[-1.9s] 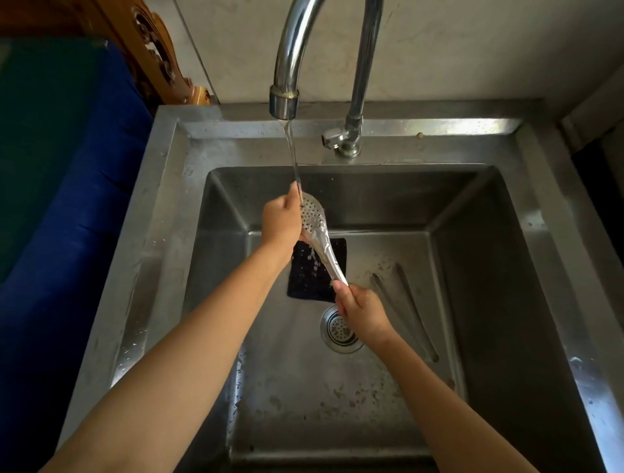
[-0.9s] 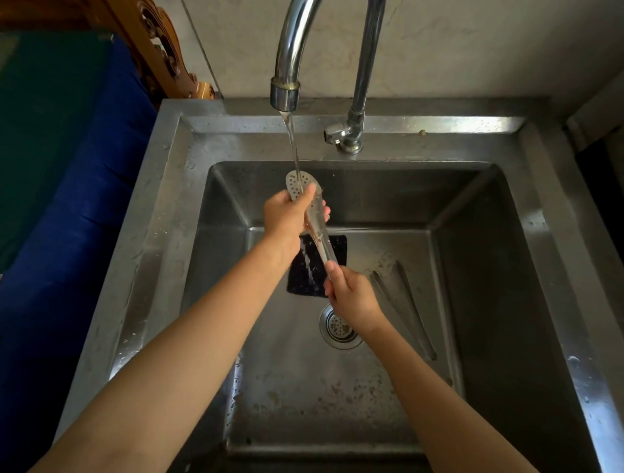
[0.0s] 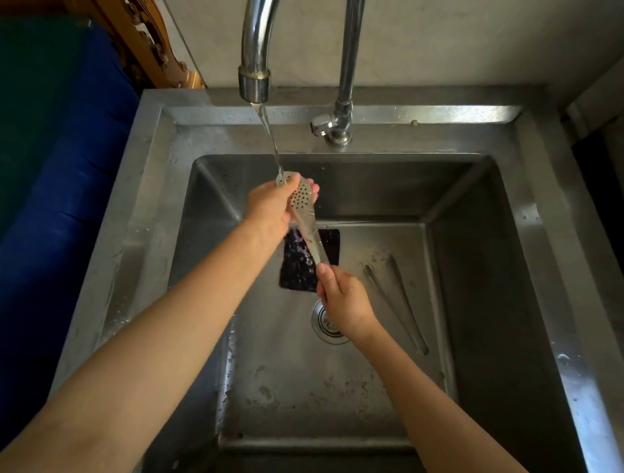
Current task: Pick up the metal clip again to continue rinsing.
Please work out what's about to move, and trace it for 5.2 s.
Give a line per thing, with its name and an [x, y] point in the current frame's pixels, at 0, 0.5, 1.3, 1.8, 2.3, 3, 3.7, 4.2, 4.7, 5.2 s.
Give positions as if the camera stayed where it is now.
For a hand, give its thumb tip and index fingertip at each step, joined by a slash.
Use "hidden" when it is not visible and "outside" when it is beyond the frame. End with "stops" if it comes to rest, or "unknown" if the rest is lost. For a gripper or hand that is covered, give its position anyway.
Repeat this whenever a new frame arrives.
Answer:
perforated metal tongs: [311, 234] [308, 238] [301, 216] [303, 240] [316, 236] [304, 224] [306, 231] [303, 202] [292, 193] [249, 168]
left hand: [301, 177]/[304, 181] [271, 161]/[292, 184] [272, 171]/[260, 159] [271, 158]/[290, 169] [305, 185]/[309, 187] [289, 180]/[299, 180] [287, 174]/[294, 181] [291, 162]/[301, 162] [235, 132]/[266, 161] [238, 159]/[273, 189]
right hand: [321, 263]/[321, 293] [309, 278]/[309, 291] [308, 255]/[309, 262] [311, 286]/[317, 286] [323, 272]/[330, 274] [312, 260]/[320, 261] [313, 266]/[323, 265] [317, 249]/[319, 252] [317, 263]/[318, 271] [288, 238]/[294, 251]

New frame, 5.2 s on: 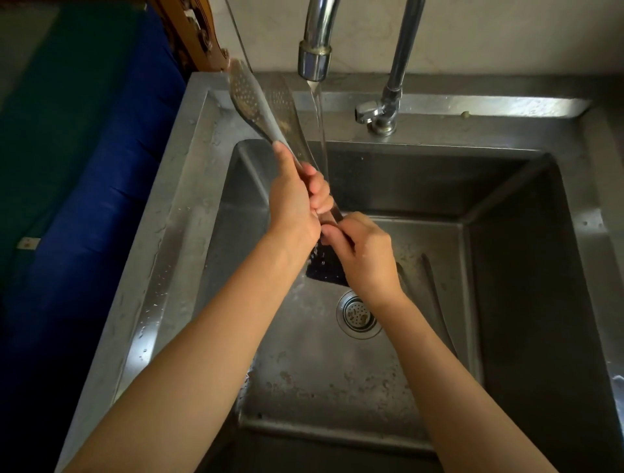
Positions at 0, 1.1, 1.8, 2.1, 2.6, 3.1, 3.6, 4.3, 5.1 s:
perforated metal tongs: [293, 151] [316, 211] [319, 192] [335, 170] [343, 186] [346, 176] [351, 181] [306, 170] [337, 195]
left hand: [283, 141]/[316, 174] [314, 165]/[337, 177] [301, 138]/[334, 154] [321, 98]/[348, 138] [337, 70]/[353, 130] [331, 67]/[341, 92] [369, 144]/[370, 175] [317, 147]/[329, 146] [333, 161]/[345, 188]
right hand: [326, 225]/[330, 239] [307, 133]/[289, 128] [314, 123]/[310, 138] [338, 158]/[327, 165] [328, 207]/[324, 226] [354, 191]/[348, 228] [375, 219]/[364, 228] [384, 188]/[365, 191] [429, 311]/[447, 304]

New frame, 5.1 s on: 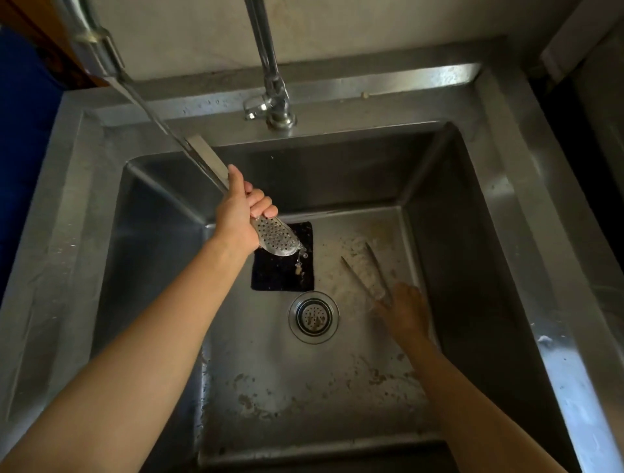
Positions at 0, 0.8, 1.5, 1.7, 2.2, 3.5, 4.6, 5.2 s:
perforated metal tongs: [244, 200] [221, 226] [205, 217] [204, 228] [203, 228] [213, 207] [205, 192] [162, 161]
perforated metal tongs: [378, 288] [331, 233] [160, 248] [155, 240] [141, 203] [148, 199] [118, 172] [68, 131]
left hand: [232, 164]/[248, 191] [226, 194]/[240, 201] [219, 228]/[237, 225] [222, 230]/[240, 245] [223, 214]/[225, 217] [193, 121]/[191, 96] [183, 112]/[191, 60] [85, 58]/[88, 23]
right hand: [377, 300]/[395, 289] [347, 268]/[340, 268] [225, 233]/[229, 214] [214, 222]/[220, 170] [169, 150]/[178, 130] [187, 170]/[203, 141] [188, 155]/[193, 194] [208, 220]/[210, 224]

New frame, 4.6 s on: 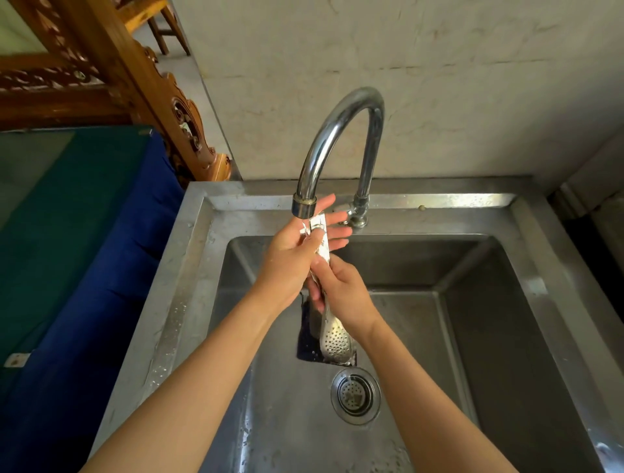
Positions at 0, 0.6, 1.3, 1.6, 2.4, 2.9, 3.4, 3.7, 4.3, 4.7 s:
perforated metal tongs: [325, 285] [294, 258] [278, 237] [279, 216] [285, 221] [296, 218] [289, 231] [273, 236] [283, 269] [286, 295]
perforated metal tongs: [329, 288] [300, 260] [282, 238] [283, 216] [289, 221] [313, 197] [294, 210] [280, 219] [265, 238] [300, 282]
left hand: [319, 229]/[336, 200] [260, 189]/[269, 170] [289, 223]/[251, 189] [305, 225]/[278, 194] [306, 227]/[312, 210] [308, 218]/[319, 224] [298, 236]/[309, 218] [297, 256]/[299, 224] [291, 261]/[241, 209] [314, 269]/[316, 261]
right hand: [312, 255]/[312, 284] [320, 305]/[314, 306] [308, 282]/[304, 280] [318, 248]/[315, 273] [315, 274]/[309, 269] [337, 253]/[324, 267] [302, 293]/[316, 273] [303, 271]/[305, 272] [322, 248]/[322, 242] [321, 266]/[316, 250]

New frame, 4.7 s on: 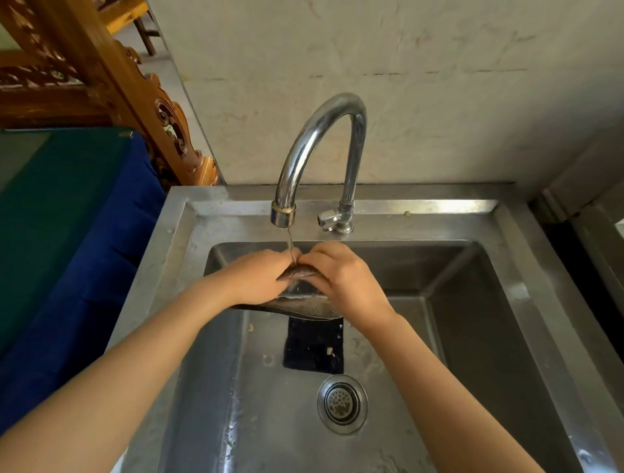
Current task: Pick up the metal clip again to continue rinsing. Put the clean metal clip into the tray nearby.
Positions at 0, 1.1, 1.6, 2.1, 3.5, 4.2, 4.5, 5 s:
perforated metal tongs: [268, 304] [267, 322] [308, 281] [304, 278] [326, 394] [293, 425] [245, 432] outside
perforated metal tongs: [283, 291] [275, 320] [314, 286] [310, 280] [336, 398] [345, 392] [330, 385] [148, 345]
left hand: [298, 277]/[300, 268] [298, 249]/[308, 275] [293, 218]/[323, 239] [283, 216]/[310, 236] [321, 373]/[338, 384] [305, 416]/[281, 404] [251, 428]/[254, 425] outside
right hand: [304, 275]/[299, 257] [315, 218]/[319, 233] [349, 224]/[339, 243] [328, 221]/[325, 240] [317, 410]/[314, 423] [349, 423]/[359, 414] [333, 433]/[352, 411] [120, 416]/[164, 393]

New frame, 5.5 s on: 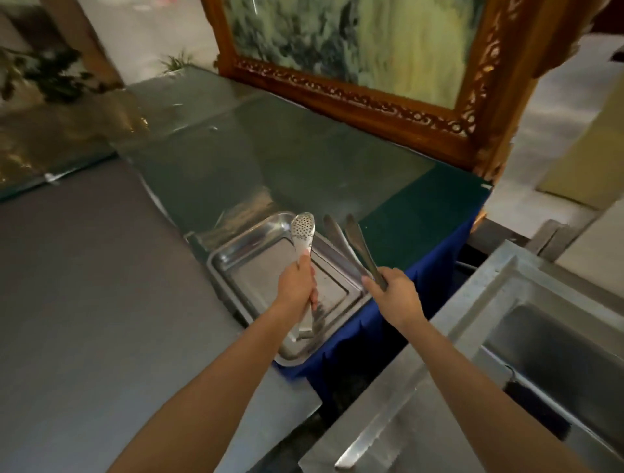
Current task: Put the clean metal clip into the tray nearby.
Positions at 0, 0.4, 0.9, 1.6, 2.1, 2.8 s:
perforated metal tongs: [304, 273] [268, 264] [262, 266] [301, 246] [299, 261] [278, 305]
perforated metal tongs: [361, 258] [319, 263] [316, 266] hidden hidden [316, 267]
left hand: [306, 253]/[315, 275] [266, 245]/[277, 265] [261, 250]/[271, 268] [299, 237]/[315, 237] [272, 261]/[274, 259] [242, 293]/[236, 281]
right hand: [364, 277]/[371, 280] [319, 274]/[328, 265] [323, 277]/[334, 267] [302, 261]/[297, 271] [301, 274]/[309, 285] [287, 315]/[301, 310]

